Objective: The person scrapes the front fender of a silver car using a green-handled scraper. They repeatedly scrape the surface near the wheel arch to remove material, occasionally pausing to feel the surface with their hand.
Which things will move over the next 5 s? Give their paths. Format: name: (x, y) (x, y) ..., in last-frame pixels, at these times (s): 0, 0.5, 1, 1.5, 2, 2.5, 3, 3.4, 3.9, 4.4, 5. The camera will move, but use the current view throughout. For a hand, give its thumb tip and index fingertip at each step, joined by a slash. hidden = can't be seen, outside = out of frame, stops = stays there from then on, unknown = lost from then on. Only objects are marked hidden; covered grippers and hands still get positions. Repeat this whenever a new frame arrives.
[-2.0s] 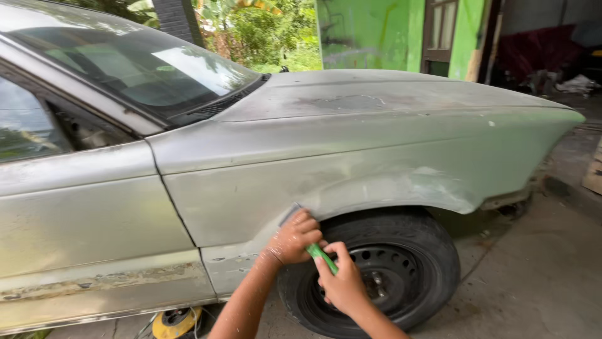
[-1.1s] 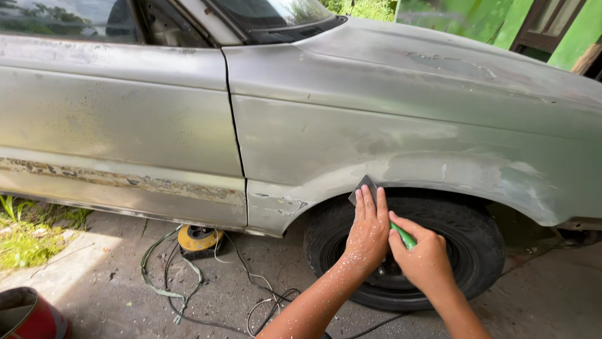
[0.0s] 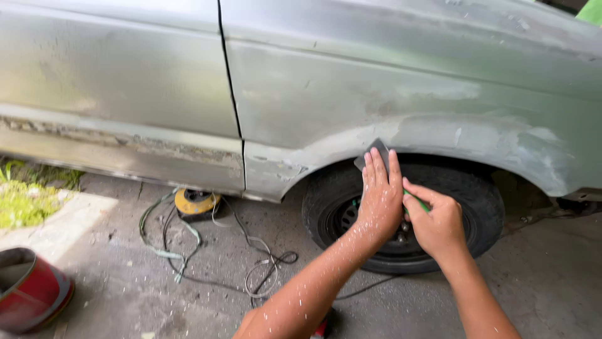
green-handled metal scraper: (399, 185) (392, 177) (398, 175) (397, 175) (395, 174) (394, 175) (395, 179) (392, 179) (394, 176) (387, 177) (389, 181)
left hand: (397, 187)/(392, 152) (389, 180)/(381, 146) (398, 183)/(386, 147) (397, 193)/(384, 147) (397, 187)/(385, 147) (393, 185)/(381, 148) (392, 190)/(383, 151) (389, 185)/(381, 152) (389, 180)/(383, 147) (385, 180)/(379, 148) (386, 183)/(380, 151)
right hand: (405, 198)/(401, 182) (403, 191)/(397, 178) (412, 189)/(404, 179) (411, 186)/(404, 176) (408, 189)/(402, 180) (404, 190)/(396, 183) (405, 194)/(397, 181) (402, 193)/(394, 181) (402, 187)/(396, 178) (395, 190)/(389, 179) (397, 192)/(389, 182)

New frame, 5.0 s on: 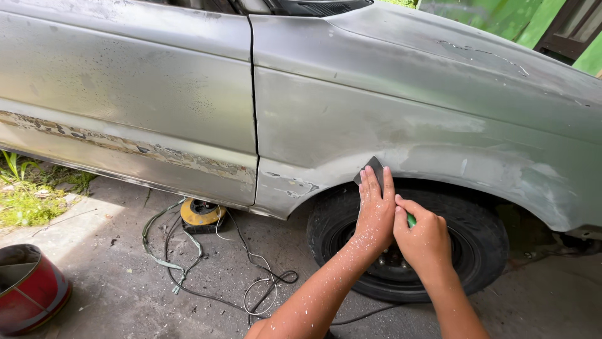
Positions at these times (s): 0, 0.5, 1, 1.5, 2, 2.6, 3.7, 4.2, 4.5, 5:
green-handled metal scraper: (394, 200) (396, 194) (391, 196) (387, 196) (383, 197) (379, 198) (365, 199) (369, 206) (374, 211) (378, 202)
left hand: (390, 202)/(385, 171) (392, 200)/(385, 167) (388, 200)/(384, 169) (386, 202)/(380, 165) (383, 198)/(378, 167) (379, 194)/(376, 165) (362, 194)/(370, 166) (367, 228)/(371, 175) (374, 204)/(373, 176) (373, 208)/(375, 177)
right hand: (401, 210)/(394, 200) (402, 206)/(397, 196) (397, 207)/(392, 198) (392, 207)/(388, 196) (386, 207)/(382, 197) (379, 209)/(377, 198) (363, 209)/(365, 197) (371, 219)/(372, 210) (377, 224)/(379, 207) (379, 220)/(380, 200)

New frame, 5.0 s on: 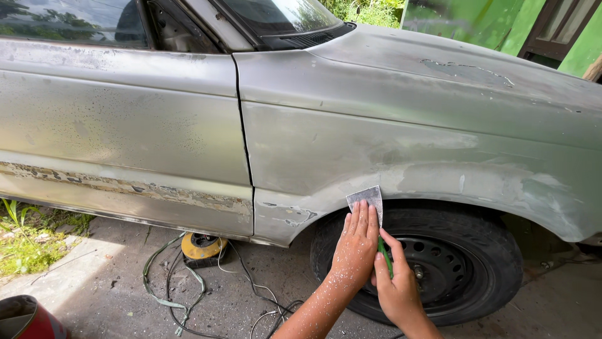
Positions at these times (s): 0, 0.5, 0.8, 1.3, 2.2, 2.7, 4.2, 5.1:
green-handled metal scraper: (378, 235) (374, 237) (371, 235) (375, 241) (375, 236) (378, 231) (390, 227) (377, 232)
left hand: (374, 240)/(372, 209) (367, 236)/(369, 207) (364, 237)/(366, 206) (369, 242)/(370, 211) (371, 247)/(370, 204) (369, 233)/(372, 201) (382, 229)/(384, 196) (370, 234)/(374, 198)
right hand: (380, 255)/(379, 233) (376, 253)/(376, 234) (373, 252)/(371, 233) (377, 258)/(375, 238) (377, 250)/(375, 234) (380, 247)/(378, 231) (392, 242)/(389, 223) (377, 244)/(379, 225)

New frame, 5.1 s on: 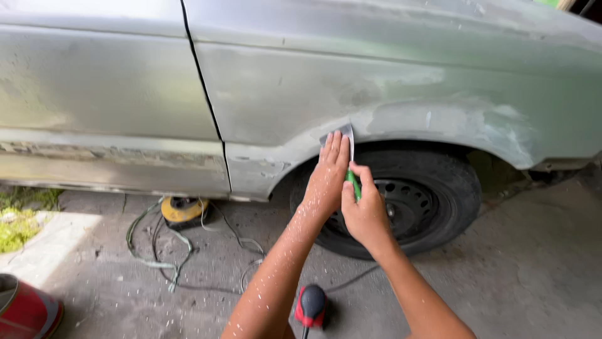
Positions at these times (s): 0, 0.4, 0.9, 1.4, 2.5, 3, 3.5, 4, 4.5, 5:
green-handled metal scraper: (349, 169) (341, 165) (342, 168) (339, 166) (340, 164) (354, 166) (355, 162) (353, 160) (351, 150) (351, 151)
left hand: (343, 173)/(346, 136) (334, 167)/(337, 131) (335, 171)/(338, 135) (333, 167)/(336, 133) (335, 165)/(337, 134) (347, 169)/(350, 138) (348, 167)/(350, 132) (340, 166)/(346, 130) (340, 151)/(345, 117) (339, 153)/(343, 119)
right hand: (349, 180)/(350, 162) (342, 175)/(343, 160) (342, 180)/(343, 163) (340, 179)/(341, 161) (342, 181)/(342, 162) (358, 182)/(353, 166) (360, 177)/(356, 161) (358, 173)/(354, 161) (356, 163)/(354, 146) (359, 166)/(354, 147)

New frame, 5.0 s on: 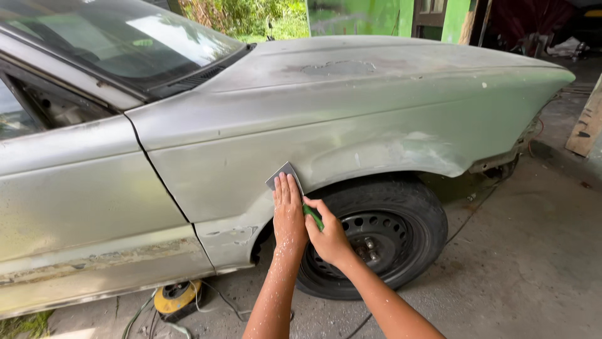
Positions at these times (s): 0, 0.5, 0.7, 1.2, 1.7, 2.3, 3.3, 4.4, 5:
green-handled metal scraper: (303, 202) (310, 209) (310, 209) (331, 200) (327, 174) (328, 171) (325, 169) (322, 171) (316, 170)
left hand: (297, 205)/(290, 176) (306, 207)/(301, 181) (305, 214)/(302, 182) (331, 209)/(315, 179) (341, 194)/(321, 170) (325, 265)/(316, 266) (311, 247)/(306, 244) (279, 225)/(272, 204) (280, 228)/(272, 204)
right hand: (309, 215)/(302, 199) (313, 223)/(310, 208) (314, 224)/(308, 209) (333, 211)/(329, 198) (328, 171)/(332, 172) (331, 167)/(338, 167) (330, 147)/(336, 145) (339, 136)/(336, 158) (331, 135)/(332, 154)

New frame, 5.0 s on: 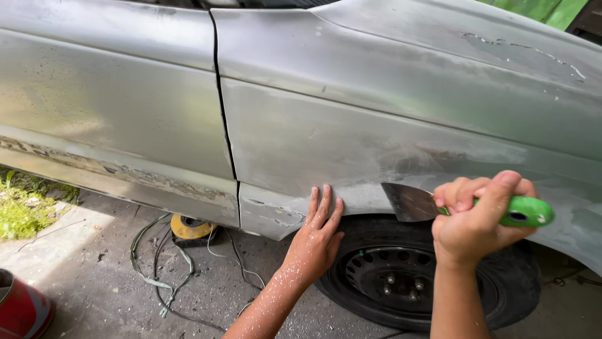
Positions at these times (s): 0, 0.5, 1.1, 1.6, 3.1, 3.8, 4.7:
green-handled metal scraper: (449, 207) (445, 210) (398, 214) (378, 219) (391, 222) (372, 210) (380, 203)
left hand: (338, 232)/(341, 202) (337, 231)/(342, 202) (307, 229)/(315, 200) (305, 223)/(308, 200) (294, 218)/(310, 201) (294, 217)/(305, 198) (289, 229)/(299, 197)
right hand: (514, 173)/(486, 196) (510, 180)/(481, 202) (437, 193)/(426, 214) (406, 203)/(397, 220) (437, 213)/(410, 224) (399, 178)/(386, 202) (409, 166)/(399, 185)

